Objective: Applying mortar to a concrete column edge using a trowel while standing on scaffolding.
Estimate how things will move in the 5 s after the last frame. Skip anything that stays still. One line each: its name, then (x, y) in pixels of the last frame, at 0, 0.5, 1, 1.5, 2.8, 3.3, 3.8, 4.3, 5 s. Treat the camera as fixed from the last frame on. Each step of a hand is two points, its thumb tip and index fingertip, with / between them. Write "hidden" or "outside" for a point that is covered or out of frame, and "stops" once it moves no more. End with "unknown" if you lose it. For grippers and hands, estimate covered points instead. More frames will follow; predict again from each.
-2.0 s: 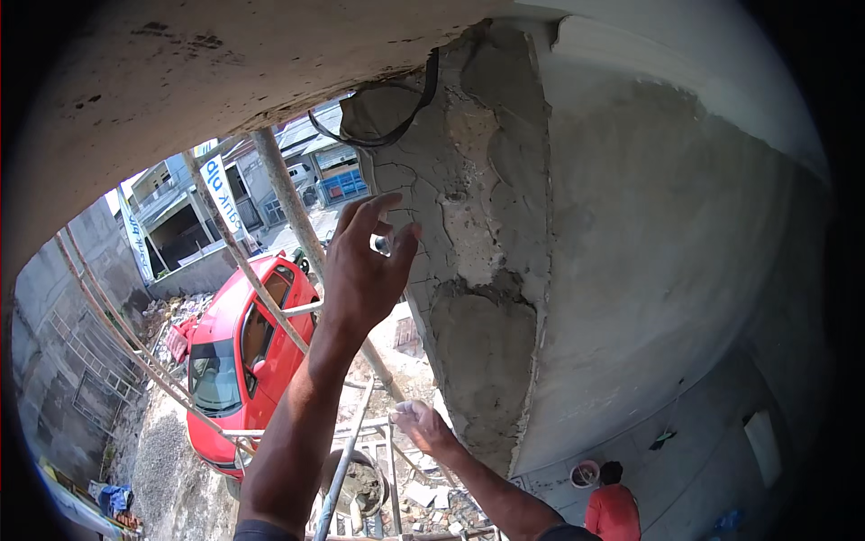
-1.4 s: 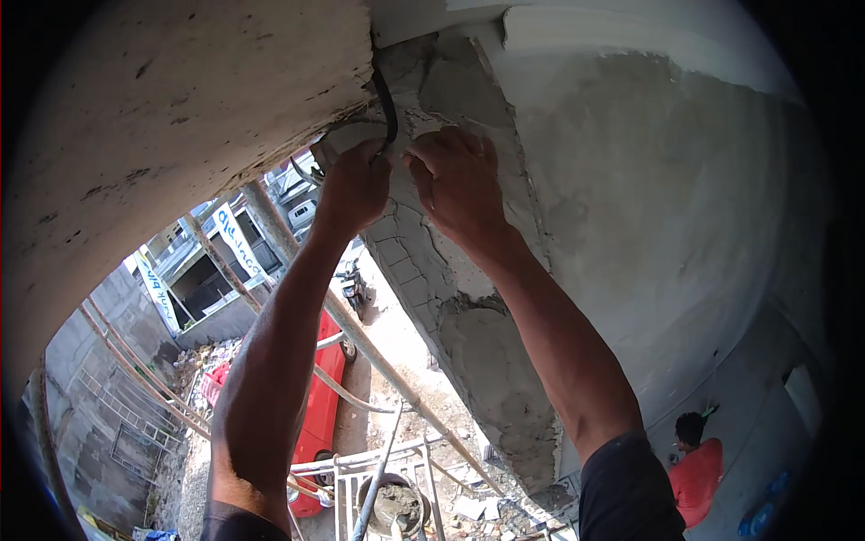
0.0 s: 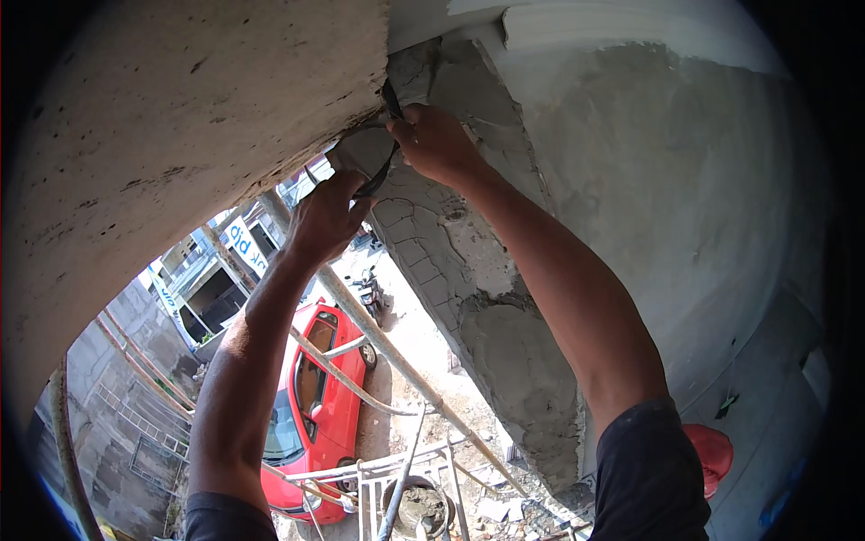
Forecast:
black cable bundle: (383, 172) (368, 173) (366, 146) (369, 154) (376, 165) stops
left hand: (369, 202)/(359, 185) (335, 196)/(330, 184) (327, 167)/(320, 165) (334, 175)/(325, 167) (368, 520)/(360, 496) outside/(383, 526) outside/(379, 532) outside/(385, 531) outside/(392, 533)
right hand: (390, 123)/(406, 130) (379, 130)/(394, 130) (389, 131)/(393, 120) (389, 112)/(400, 120) (432, 170)/(458, 117) (426, 187)/(419, 147) (397, 362)/(391, 352) outside outside

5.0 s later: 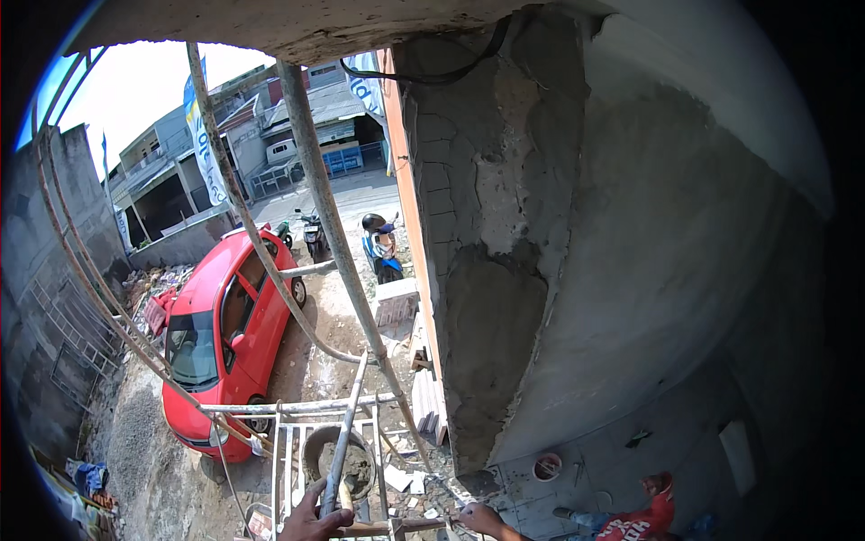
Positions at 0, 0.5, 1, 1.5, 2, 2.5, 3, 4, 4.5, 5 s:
left hand: (343, 513)/(329, 491) (344, 511)/(344, 500) (345, 515)/(323, 483) (355, 511)/(331, 486) (356, 516)/(327, 489) (353, 512)/(324, 485) (345, 519)/(326, 486) (343, 513)/(322, 481) (341, 511)/(322, 480) (339, 510)/(325, 488)
right hand: (453, 517)/(462, 520) (472, 530)/(471, 531) (482, 530)/(480, 529) (486, 529)/(485, 527) (488, 532)/(486, 528) (482, 529)/(488, 532) (477, 387)/(479, 382) (467, 111)/(484, 60) (476, 114)/(494, 72) (489, 99)/(506, 51)

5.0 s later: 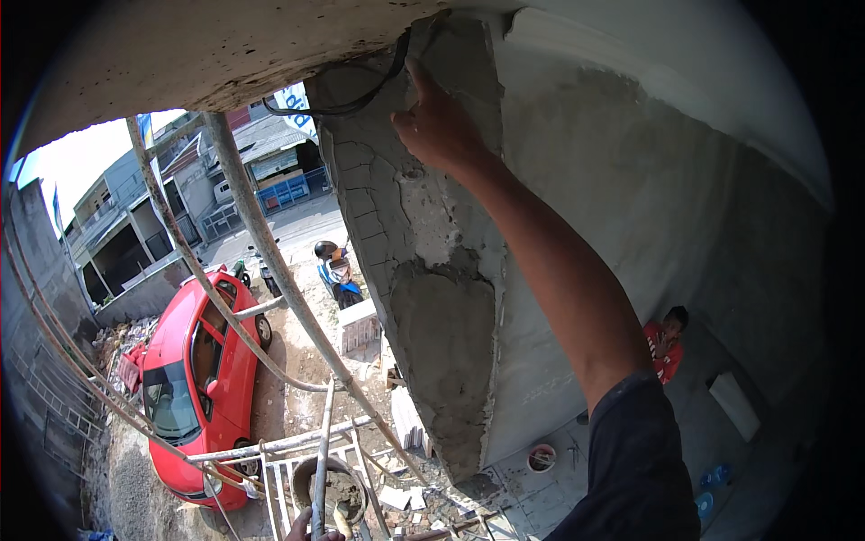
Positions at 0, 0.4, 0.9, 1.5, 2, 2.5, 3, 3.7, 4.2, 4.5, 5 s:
left hand: (332, 537)/(317, 517) (334, 538)/(311, 514) (332, 538)/(310, 515) (331, 536)/(327, 529) (329, 537)/(316, 518) (315, 530)/(292, 505) (310, 536)/(288, 511) (327, 539)/(307, 515) outside/(304, 519) (330, 540)/(315, 516) (334, 540)/(307, 515)
right hand: (400, 118)/(415, 67) (401, 117)/(413, 65) (397, 111)/(416, 56) (400, 143)/(410, 109) (409, 303)/(409, 303) (418, 508)/(420, 496) (443, 477)/(442, 480) (429, 511)/(425, 509) (434, 507)/(436, 508) (439, 521)/(440, 522) (456, 520)/(458, 521)

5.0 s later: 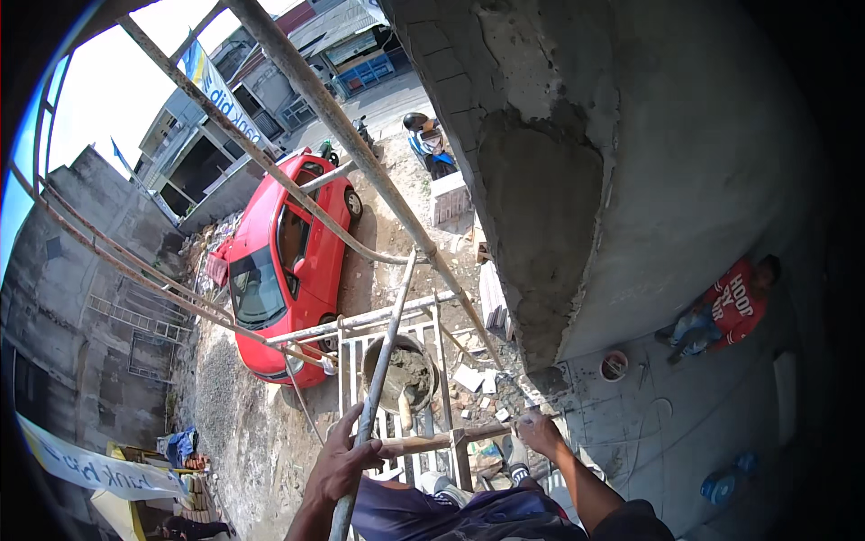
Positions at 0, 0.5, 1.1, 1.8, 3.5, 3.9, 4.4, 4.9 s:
wooden-handled trowel: (403, 394) (403, 394) (402, 394) (382, 344) (415, 364) (393, 380) (390, 374) (416, 374)
left hand: (380, 443)/(360, 409) (374, 450)/(355, 425) (379, 456)/(361, 433) (402, 462)/(390, 423) (406, 457)/(398, 437) (400, 455)/(396, 426) stops
right hand: (517, 425)/(519, 426) (478, 445)/(481, 445) (400, 420)/(409, 421) (388, 372)/(397, 358) (424, 372)/(434, 375) (404, 383)/(410, 390) (398, 383)/(405, 389) (420, 379)/(428, 387)

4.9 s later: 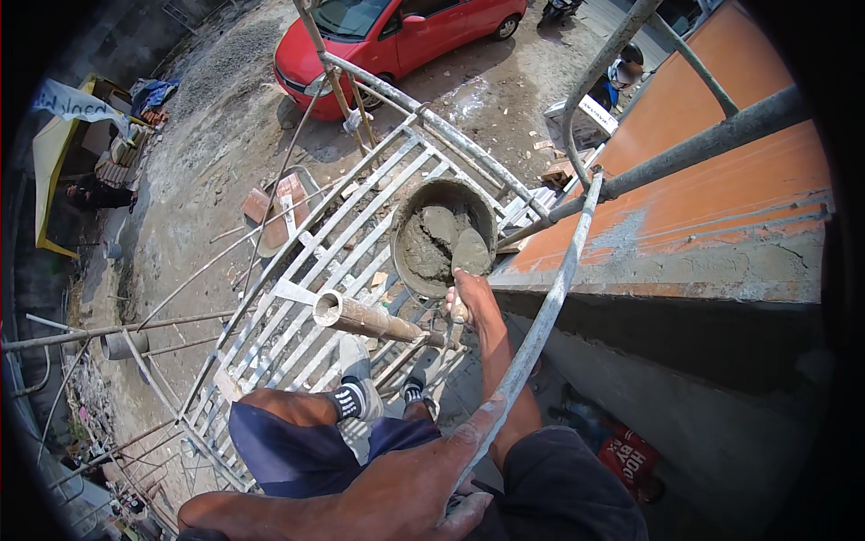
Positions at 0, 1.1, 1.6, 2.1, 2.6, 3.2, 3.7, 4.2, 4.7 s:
wooden-handled trowel: (466, 265) (442, 257) (446, 264) (440, 243) (493, 330) (619, 405) (674, 500) (566, 326) (773, 292)
left hand: (479, 499)/(487, 442) (482, 499)/(485, 456) (483, 502)/(488, 460) (477, 501)/(473, 436) (451, 469)/(457, 367) (423, 393)/(418, 367) (426, 401)/(432, 308) (426, 411)/(432, 315) (418, 413)/(442, 324)
right hand: (457, 265)/(453, 277) (441, 257)/(437, 268) (441, 262)/(435, 274) (442, 259)/(432, 261) (487, 384)/(477, 367) (580, 432)/(576, 405) (706, 437)/(706, 449) (533, 334)/(559, 330) (758, 307)/(744, 266)

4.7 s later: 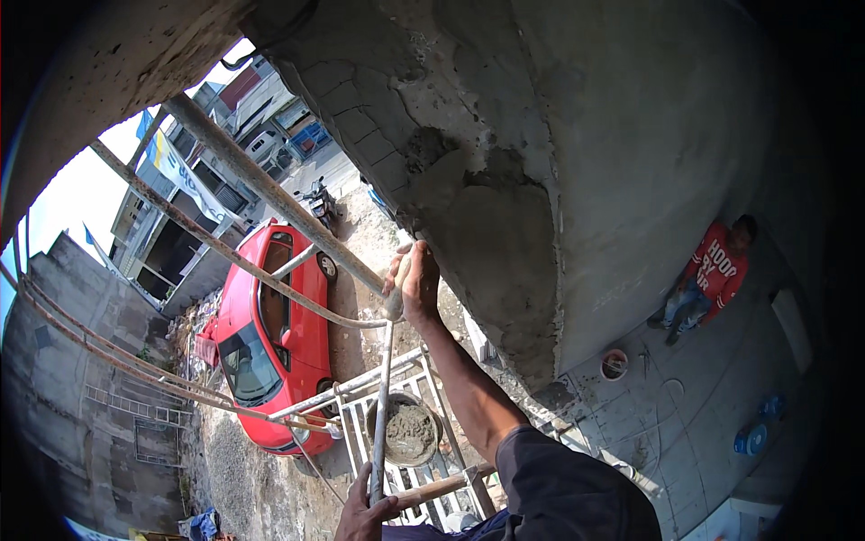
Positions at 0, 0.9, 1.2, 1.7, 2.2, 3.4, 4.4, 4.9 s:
wooden-handled trowel: (423, 216) (360, 188) (341, 194) (388, 256) (412, 193) (428, 233) (467, 143) (468, 63)
right hand: (425, 243)/(403, 254) (352, 199)/(332, 218) (332, 213)/(320, 231) (392, 283)/(396, 290) (415, 222)/(427, 229) (431, 259)/(431, 264) (493, 136)/(505, 126) (497, 63)/(523, 65)

